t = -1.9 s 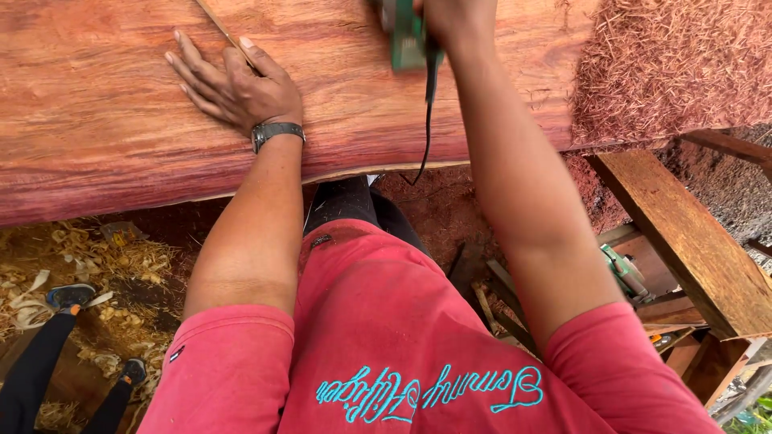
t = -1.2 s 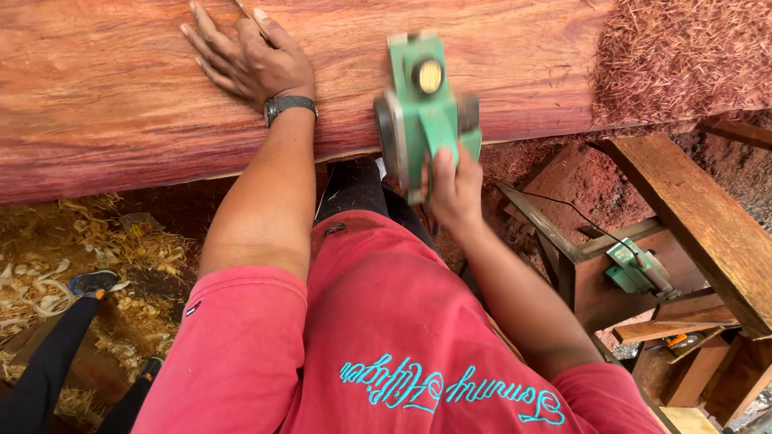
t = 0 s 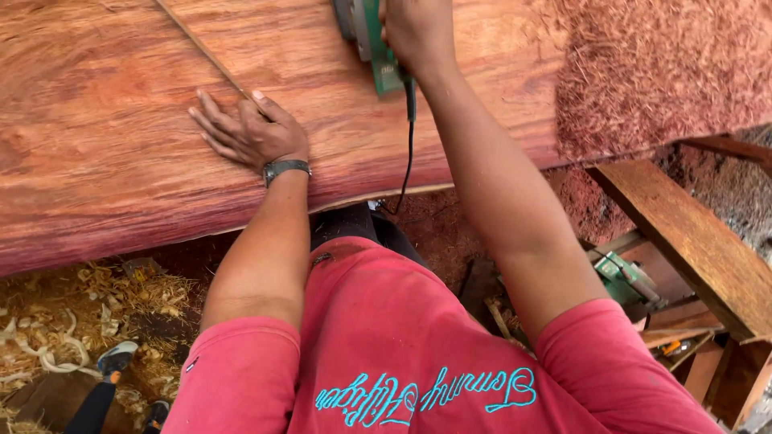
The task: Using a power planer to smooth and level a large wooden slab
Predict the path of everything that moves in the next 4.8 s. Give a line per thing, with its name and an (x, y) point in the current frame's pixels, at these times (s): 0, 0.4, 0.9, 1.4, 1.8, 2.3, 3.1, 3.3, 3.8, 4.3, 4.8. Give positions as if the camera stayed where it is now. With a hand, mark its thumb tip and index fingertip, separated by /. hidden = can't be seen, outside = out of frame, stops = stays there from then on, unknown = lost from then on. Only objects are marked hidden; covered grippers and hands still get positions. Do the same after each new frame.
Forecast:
green electric planer: (372, 24) (448, 180) (448, 177) (436, 32) outside (590, 268) (574, 235) (575, 221) (517, 205) (514, 164) (531, 63)
thin wooden stick: (199, 46) (192, 34) (179, 19) (180, 2) (182, 3) hidden hidden hidden (309, 25) (310, 15) (309, 14)
left hand: (252, 92)/(262, 114) (248, 86)/(254, 104) (247, 84)/(256, 106) (247, 87)/(253, 111) (246, 90)/(221, 84) (433, 112)/(448, 127) (465, 102)/(451, 102) (372, 22)/(356, 38) (326, 83)/(307, 73) (336, 79)/(330, 89) (340, 82)/(333, 94)
right hand: outside/(388, 17) (465, 206)/(445, 224) (458, 206)/(442, 222) (454, 40)/(434, 82) outside (639, 280)/(601, 285) (604, 252)/(575, 255) (601, 240)/(572, 247) (530, 228)/(518, 240) (522, 191)/(506, 206) (548, 72)/(519, 113)

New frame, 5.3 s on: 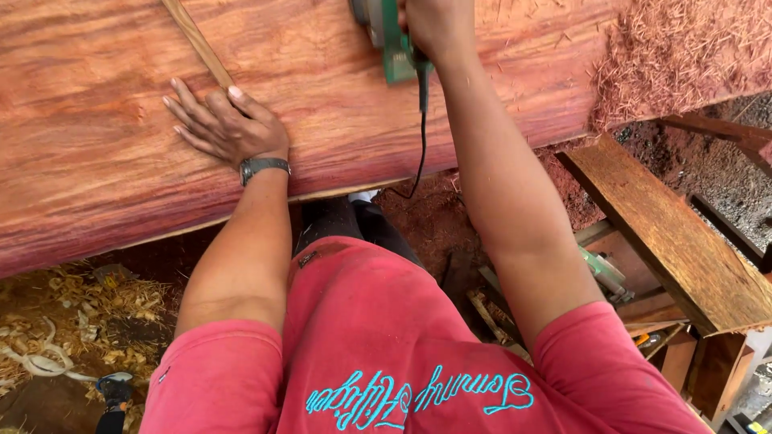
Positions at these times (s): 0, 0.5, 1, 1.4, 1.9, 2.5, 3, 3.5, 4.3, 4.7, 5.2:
green electric planer: (393, 22) (427, 192) (420, 169) (407, 105) outside (384, 76) (401, 196) (380, 114) (378, 186) (377, 186) (343, 96)
thin wooden stick: (195, 39) (211, 54) (208, 49) (192, 28) (190, 26) (214, 57) (216, 56) (209, 54) (222, 68) (218, 62) (208, 47)
left hand: (228, 90)/(225, 92) (228, 84)/(223, 84) (226, 83)/(226, 85) (228, 85)/(228, 91) (227, 89)/(227, 92) (225, 78)/(224, 78) (226, 75)/(223, 76) (223, 82)/(226, 83) (225, 77)/(223, 73) (224, 75)/(223, 75) (224, 77)/(226, 80)
right hand: outside/(411, 41) (438, 221)/(430, 233) (434, 200)/(427, 214) (423, 124)/(411, 151) outside (404, 62)/(394, 92) (412, 234)/(409, 244) (393, 137)/(389, 155) (387, 219)/(384, 228) (385, 225)/(384, 234) (350, 118)/(352, 140)

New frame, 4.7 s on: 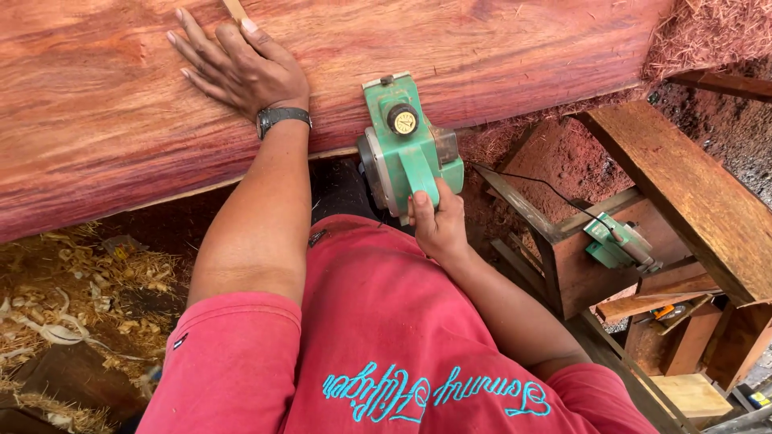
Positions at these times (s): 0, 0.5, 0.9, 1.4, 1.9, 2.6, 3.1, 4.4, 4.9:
green electric planer: (409, 151) (382, 44) (444, 102) (500, 154) (492, 124) outside outside (519, 78) outside
thin wooden stick: (234, 10) outside outside outside outside outside stops
left hand: (242, 25)/(239, 26) (242, 27)/(243, 32) (246, 23)/(246, 26) (242, 24)/(233, 23) (234, 21)/(216, 22) (239, 21)/(237, 38) (242, 21)/(240, 37) (237, 22)/(236, 37) (243, 26)/(195, 15)
right hand: (419, 192)/(415, 203) (391, 69)/(388, 97) unknown

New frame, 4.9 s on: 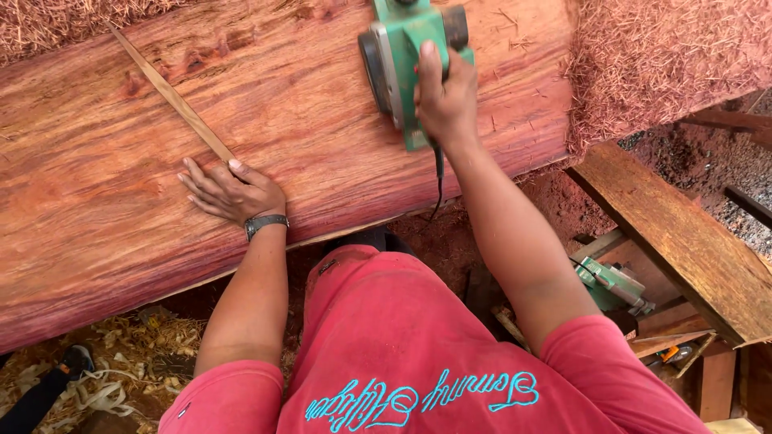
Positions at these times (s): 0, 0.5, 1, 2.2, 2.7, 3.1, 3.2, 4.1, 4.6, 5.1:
green electric planer: (413, 58) (398, 48) (427, 180) (383, 98) (373, 70) (428, 153) (444, 198) (414, 115) (424, 197) (417, 206)
thin wooden stick: (171, 95) (175, 98) (189, 115) (185, 112) (189, 116) (187, 114) (183, 111) (185, 114) (199, 126) (205, 134)
left hand: (229, 163)/(195, 159) (232, 165)/(210, 157) (227, 161)/(210, 155) (228, 161)/(230, 167) (229, 163)/(227, 160) (225, 160)/(195, 154) (224, 161)/(204, 155) (224, 161)/(201, 154) (223, 157)/(210, 153) (223, 159)/(208, 152)
right hand: (427, 46)/(418, 80) (414, 17)/(410, 58) (440, 200)/(434, 215) (397, 99)/(393, 132) (385, 35)/(388, 76) (443, 166)/(433, 184) (458, 222)/(449, 235) (433, 106)/(425, 129) (436, 225)/(430, 239) (428, 232)/(426, 244)

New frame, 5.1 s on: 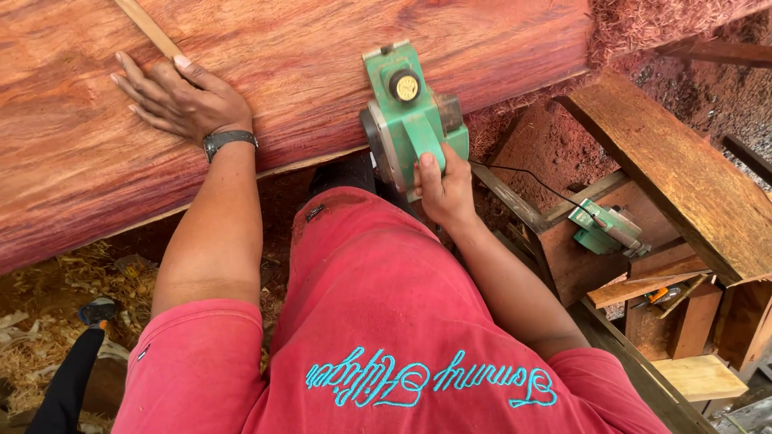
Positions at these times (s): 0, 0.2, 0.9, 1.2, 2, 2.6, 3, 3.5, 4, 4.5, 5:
green electric planer: (413, 123) (394, 73) (430, 104) (437, 139) outside (389, 54) (431, 141) outside outside (386, 149) (365, 98)
thin wooden stick: (147, 25) (156, 37) (172, 48) (162, 37) outside (128, 1) (129, 0) outside (147, 22) (167, 37) (142, 13)
left hand: (174, 61)/(156, 54) (175, 62)/(162, 57) (175, 57)/(170, 53) (177, 57)/(170, 55) (181, 61)/(188, 78) (180, 59)/(185, 73) (178, 57)/(185, 72) (179, 62)/(184, 73) (183, 68)/(179, 66) stops
right hand: (425, 153)/(422, 171) (409, 87)/(404, 113) (453, 124)/(437, 141) (457, 167)/(445, 176) outside (413, 70)/(402, 105) (451, 171)/(437, 184) outside/(403, 27) outside (403, 178)/(397, 191) (382, 123)/(379, 143)

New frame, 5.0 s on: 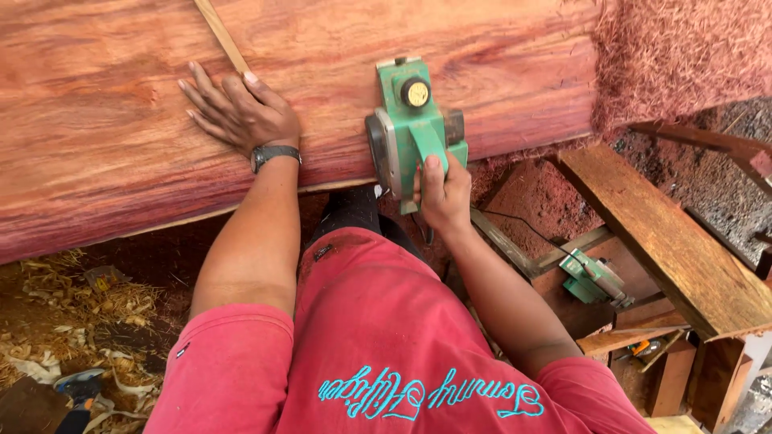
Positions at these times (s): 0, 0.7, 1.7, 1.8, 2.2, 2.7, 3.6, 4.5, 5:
green electric planer: (416, 133) (377, 9) (378, 178) (372, 162) (339, 71) (405, 170) (365, 47) (436, 188) (410, 29)
thin wooden stick: (221, 34) (226, 40) (243, 65) (241, 65) (241, 64) (241, 63) (232, 56) (228, 46) (207, 13)
right hand: (432, 156)/(420, 175) outside/(389, 1) (389, 212)/(388, 226) (384, 192)/(381, 207) (364, 53)/(359, 86) (421, 199)/(410, 210) (399, 14)/(385, 57) (451, 218)/(437, 225) (431, 24)/(412, 62)

